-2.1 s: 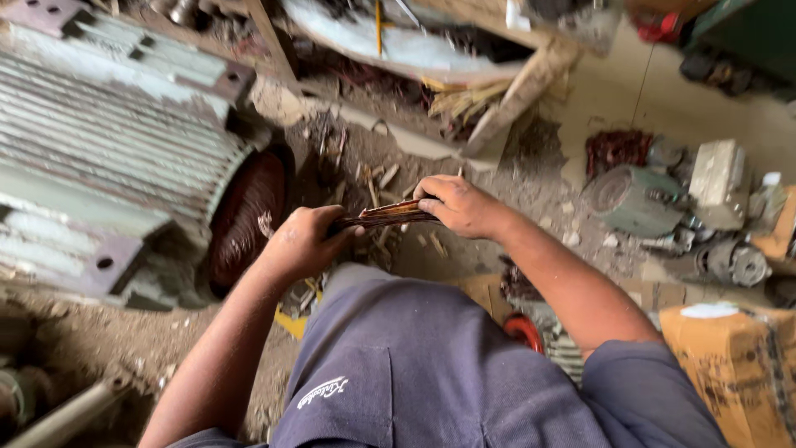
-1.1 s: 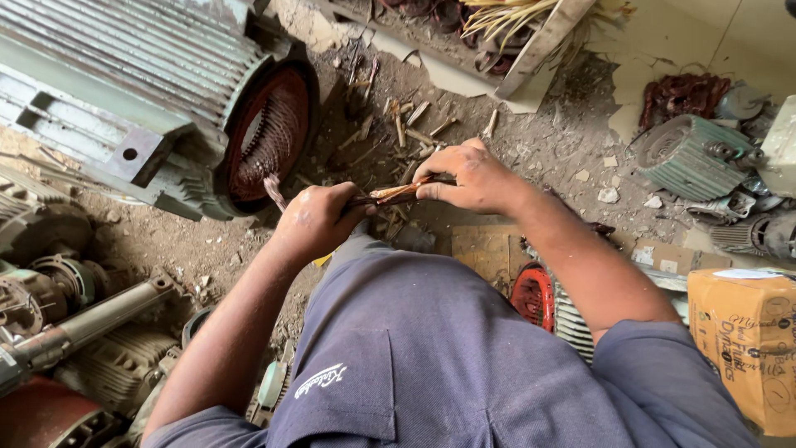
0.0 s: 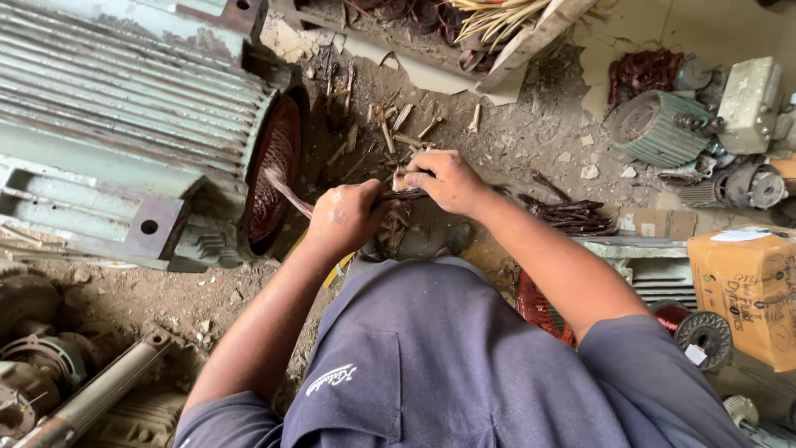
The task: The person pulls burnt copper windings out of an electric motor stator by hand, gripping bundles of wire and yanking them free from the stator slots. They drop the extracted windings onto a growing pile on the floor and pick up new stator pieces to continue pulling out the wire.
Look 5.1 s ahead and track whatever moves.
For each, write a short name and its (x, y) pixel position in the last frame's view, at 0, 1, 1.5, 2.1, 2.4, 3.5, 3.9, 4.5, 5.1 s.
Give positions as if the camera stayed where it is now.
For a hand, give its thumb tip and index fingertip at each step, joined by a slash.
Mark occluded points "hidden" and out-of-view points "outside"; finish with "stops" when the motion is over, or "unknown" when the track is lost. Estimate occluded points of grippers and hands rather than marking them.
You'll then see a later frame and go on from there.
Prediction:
long copper wire bundle: (386, 197) (390, 189) (404, 217) (393, 212) (394, 222) (376, 92) (378, 84) (364, 65) outside
tan insulation paper strip: (404, 180) (418, 164) (432, 178) hidden hidden hidden hidden hidden hidden
left hand: (401, 206)/(375, 204) (390, 197)/(370, 193) (394, 223)/(402, 205) (374, 221)/(385, 199) (379, 227)/(388, 206) (360, 88)/(345, 119) (380, 96)/(360, 95) (373, 57)/(356, 78) outside/(312, 26)
right hand: (409, 177)/(409, 175) (446, 166)/(443, 161) (445, 173)/(441, 174) (439, 202)/(441, 200) (429, 216)/(433, 211) (428, 71)/(431, 53) (438, 45)/(441, 49) (363, 22)/(406, 46) outside

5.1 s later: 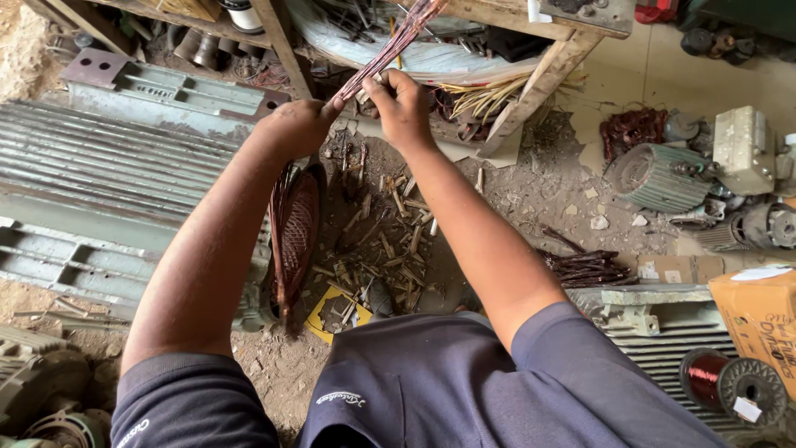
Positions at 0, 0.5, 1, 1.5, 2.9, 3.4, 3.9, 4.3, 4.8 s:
long copper wire bundle: (338, 100) (304, 120) (292, 87) (307, 115) (358, 60) (385, 53) (384, 104) (387, 122) (389, 134)
left hand: (344, 100)/(326, 121) (302, 105)/(319, 152) (301, 38)/(313, 65) (261, 80)/(313, 94) (314, 96)/(336, 127) (346, 79)/(368, 114) (340, 106)/(396, 78) (370, 70)/(395, 78) (378, 41)/(374, 79)
right hand: (362, 78)/(369, 95) (411, 148)/(409, 145) (332, 216)/(320, 205) (396, 201)/(400, 205) (423, 136)/(430, 144) (398, 194)/(410, 167) (415, 224)/(420, 202) (393, 201)/(406, 195) (410, 169)/(421, 154)

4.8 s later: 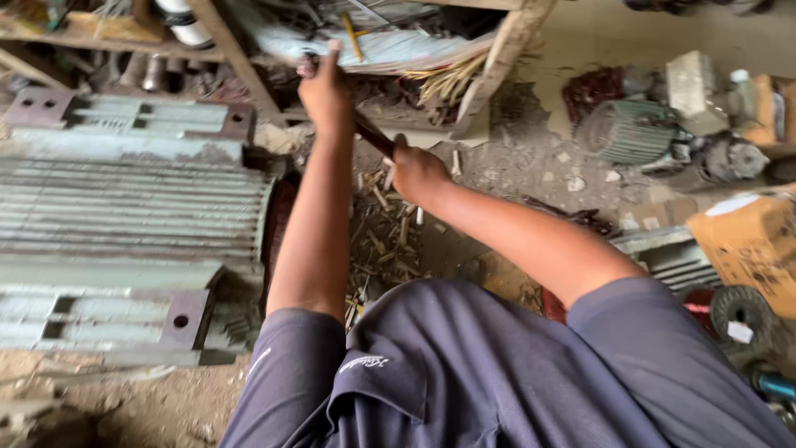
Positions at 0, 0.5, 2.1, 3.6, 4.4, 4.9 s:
long copper wire bundle: (363, 127) (371, 140) (554, 229) (570, 248) hidden hidden
small dark folded wire bundle: (545, 205) (545, 205) (545, 205) (538, 217) (534, 242) hidden
left hand: (337, 32)/(339, 72) (326, 43)/(356, 82) (422, 221)/(441, 211) (371, 284)/(359, 293) (385, 278)/(372, 287) (395, 257)/(389, 258)
right hand: (389, 159)/(398, 143) (395, 209)/(400, 214) (545, 229)/(563, 226) (547, 239)/(544, 229) (537, 255)/(536, 247) (461, 231)/(465, 223)

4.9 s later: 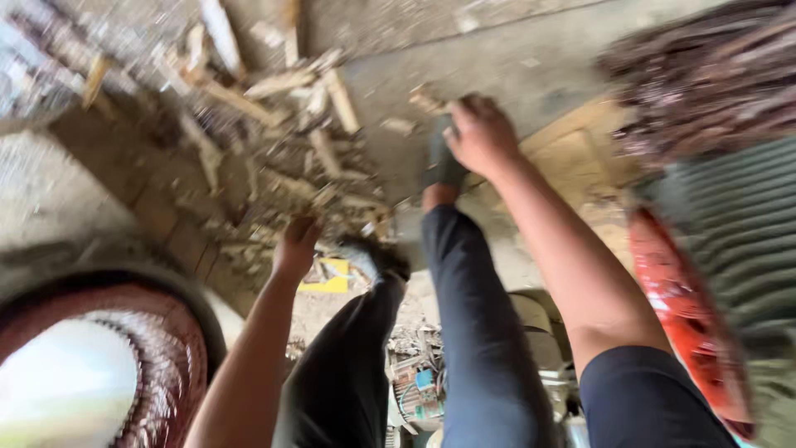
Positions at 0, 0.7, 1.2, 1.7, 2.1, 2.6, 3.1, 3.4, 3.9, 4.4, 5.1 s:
frayed copper winding bundle: (68, 62) (68, 62) (253, 176) (212, 228) (186, 400) outside outside outside outside outside outside
left hand: (323, 217)/(317, 209) (284, 225)/(274, 220) (233, 211)/(222, 204) (193, 289)/(182, 282) outside outside outside outside outside outside outside
right hand: (442, 125)/(449, 98) (316, 196)/(303, 173) (231, 215)/(222, 193) (249, 266)/(207, 238) outside/(199, 445) outside outside outside outside outside outside

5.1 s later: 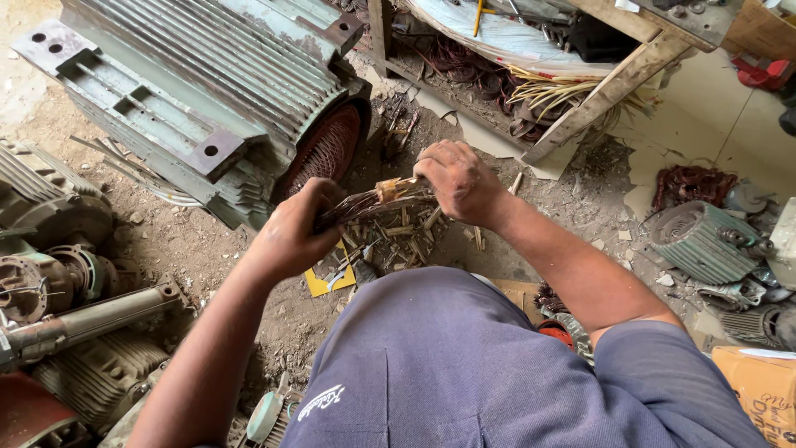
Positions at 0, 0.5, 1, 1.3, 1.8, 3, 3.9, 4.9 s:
frayed copper winding bundle: (371, 202) (411, 172) (412, 116) (404, 133) (402, 138) (405, 165) (454, 168) (470, 156)
white and orange insulation paper strip: (396, 189) (417, 172) (423, 123) (422, 141) (416, 146) (419, 157) (475, 163) (488, 153)
left hand: (342, 231)/(334, 201) (402, 216)/(384, 207) (409, 175)/(396, 180) (399, 174)/(385, 181) (388, 184)/(375, 189) (376, 194)/(376, 207) (438, 204)/(424, 202) (437, 186)/(435, 201)
right hand: (431, 173)/(421, 173) (453, 162)/(464, 150) (410, 151)/(429, 159) (417, 153)/(418, 166) (400, 166)/(403, 167) (418, 170)/(415, 166) (485, 142)/(494, 134) (515, 137)/(507, 127)

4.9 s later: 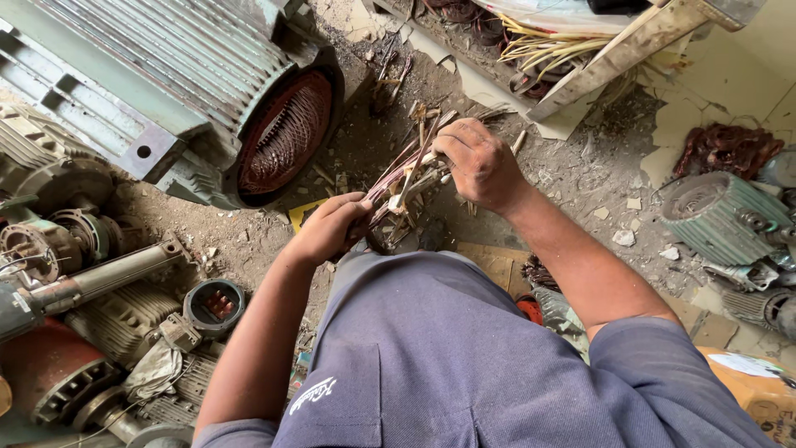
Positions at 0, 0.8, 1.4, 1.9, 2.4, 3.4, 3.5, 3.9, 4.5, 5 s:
frayed copper winding bundle: (400, 174) (415, 122) (419, 117) (415, 112) (337, 99) (348, 89) (342, 90) (322, 109) (337, 113) (342, 119)
white and orange insulation paper strip: (417, 174) (424, 143) (433, 122) (444, 113) (470, 127) hidden hidden hidden hidden hidden
left hand: (366, 204)/(365, 220) (401, 189)/(385, 197) (396, 179)/(387, 199) (366, 166)/(378, 196) (293, 153)/(317, 185) (304, 155)/(322, 180) (304, 153)/(319, 178) (301, 149)/(306, 169) (316, 163)/(305, 168) (327, 163)/(317, 169)
right hand: (452, 153)/(438, 145) (414, 130)/(424, 138) (431, 112)/(420, 126) (447, 114)/(431, 123) (472, 112)/(454, 126) (329, 136)/(331, 136) (323, 134)/(327, 138) (370, 139)/(373, 144) (330, 143)/(338, 152) (357, 144)/(360, 148)

